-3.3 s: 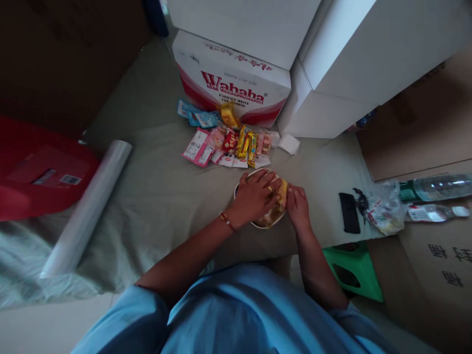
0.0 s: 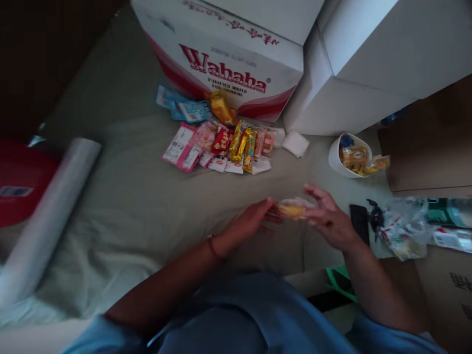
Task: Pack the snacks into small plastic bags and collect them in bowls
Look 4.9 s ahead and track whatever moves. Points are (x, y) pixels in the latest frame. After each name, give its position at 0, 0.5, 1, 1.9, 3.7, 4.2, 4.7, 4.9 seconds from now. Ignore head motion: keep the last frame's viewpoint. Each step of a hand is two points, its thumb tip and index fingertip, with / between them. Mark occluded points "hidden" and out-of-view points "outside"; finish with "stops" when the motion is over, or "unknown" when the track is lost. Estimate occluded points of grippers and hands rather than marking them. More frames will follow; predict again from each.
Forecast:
bagged yellow snack cake: (378, 164) (378, 164) (378, 164) (378, 164) (378, 164) (363, 187) (362, 168) (361, 159)
bagged yellow snack packet: (293, 208) (267, 219) (266, 222) (273, 226) (357, 141) stops
left hand: (274, 198)/(281, 211) (268, 210)/(264, 204) (265, 217)/(269, 204) (265, 231)/(276, 227) (233, 235)/(243, 229) stops
right hand: (311, 222)/(304, 216) (275, 241)/(265, 227) (275, 230)/(267, 226) (291, 220)/(282, 219) unknown

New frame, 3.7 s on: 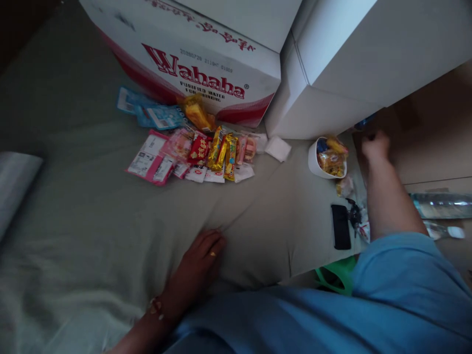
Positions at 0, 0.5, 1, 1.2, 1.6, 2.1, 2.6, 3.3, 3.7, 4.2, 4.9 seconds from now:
bagged yellow snack cake: (344, 186) (345, 192) (341, 170) (340, 163) stops
small clear plastic bag: (278, 148) (278, 148) (278, 148) (278, 148) (278, 148) (280, 146) (280, 150) (236, 206) (219, 231) (225, 236) (200, 298)
left hand: (217, 250)/(227, 242) (218, 250)/(228, 244) (218, 249)/(226, 244) (218, 250)/(227, 246) (217, 251)/(228, 247) (216, 252)/(227, 251) (218, 236)/(228, 236) (215, 221)/(221, 219) (214, 230)/(213, 226) (219, 236)/(216, 227) (203, 279)/(227, 220)

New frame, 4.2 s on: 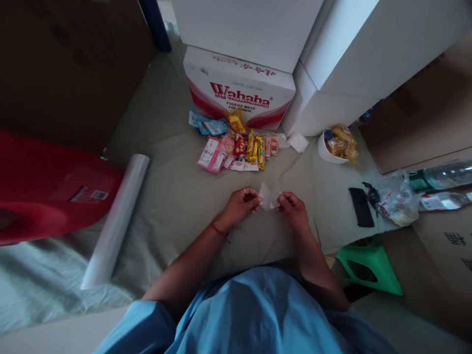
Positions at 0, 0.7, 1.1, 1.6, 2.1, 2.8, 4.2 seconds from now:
small clear plastic bag: (268, 198) (266, 219) (288, 200) (276, 184) (265, 181) (267, 190) (271, 186)
left hand: (263, 199)/(257, 198) (263, 215)/(268, 187) (268, 225)/(264, 221) (258, 193)/(250, 196) (256, 190)/(249, 194) (258, 196)/(253, 200) (256, 192)/(252, 196)
right hand: (280, 197)/(278, 199) (271, 198)/(271, 202) (315, 171)/(318, 172) (315, 179)/(319, 176) (267, 201)/(265, 206) (272, 204)/(272, 206) (264, 209)/(256, 207)

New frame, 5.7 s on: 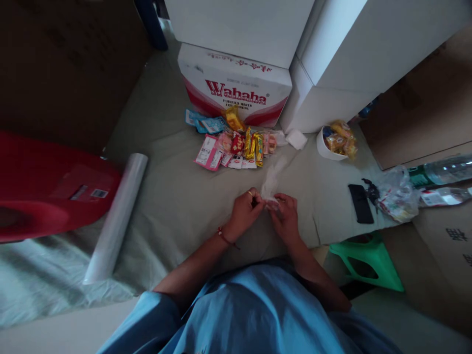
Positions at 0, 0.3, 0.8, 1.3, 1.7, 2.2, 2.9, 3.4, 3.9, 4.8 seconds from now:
small clear plastic bag: (271, 184) (270, 188) (278, 188) (270, 189) (256, 198) (272, 193) (258, 205) (264, 204) (260, 206) (260, 206)
left hand: (263, 200)/(259, 203) (248, 204)/(253, 201) (264, 205)/(264, 198) (253, 195)/(248, 195) (220, 209)/(217, 195) (266, 195)/(263, 194) (226, 206)/(222, 214) (231, 214)/(241, 200) (240, 218)/(240, 199) (238, 218)/(239, 202)
right hand: (271, 207)/(270, 200) (291, 194)/(286, 192) (278, 205)/(269, 198) (281, 188)/(276, 185) (278, 192)/(278, 196) (280, 201)/(279, 204) (286, 216)/(287, 219) (297, 209)/(297, 213) (262, 157)/(264, 154) (250, 157)/(258, 150)

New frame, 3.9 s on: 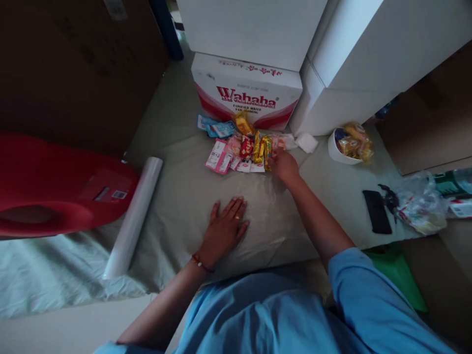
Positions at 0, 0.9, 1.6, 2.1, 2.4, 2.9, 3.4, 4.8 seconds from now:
bunch of yellow snack bars: (263, 149) (257, 148) (269, 204) (267, 208) (270, 207) (270, 207) (270, 207) (263, 206)
left hand: (247, 222)/(248, 204) (245, 223)/(246, 206) (247, 222)/(241, 200) (247, 221)/(240, 200) (235, 223)/(233, 204) (231, 236)/(245, 231) (241, 221)/(241, 224) (240, 204)/(236, 179)
right hand: (270, 161)/(273, 158) (259, 161)/(266, 154) (274, 213)/(269, 200) (266, 221)/(259, 200) (291, 247)/(288, 225) (298, 238)/(295, 239) (290, 193)/(292, 195) (261, 212)/(268, 213)

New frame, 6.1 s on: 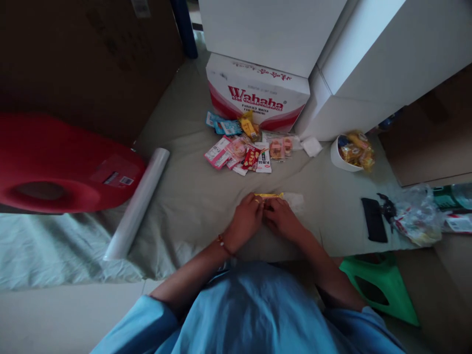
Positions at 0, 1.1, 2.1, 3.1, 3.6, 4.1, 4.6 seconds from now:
small clear plastic bag: (276, 202) (261, 199) (261, 199) (289, 202) (326, 170) (362, 140) (363, 146)
bunch of yellow snack bars: (268, 201) (261, 199) (262, 200) (290, 202) (327, 170) (362, 140) (363, 146)
left hand: (258, 205)/(261, 207) (266, 223)/(271, 207) (247, 205)/(253, 203) (272, 211)/(275, 202) (212, 228)/(212, 225) (214, 233)/(216, 230) (216, 230)/(219, 230)
right hand: (264, 217)/(256, 214) (265, 197)/(261, 198) (261, 212)/(253, 202) (298, 196)/(297, 189) unknown

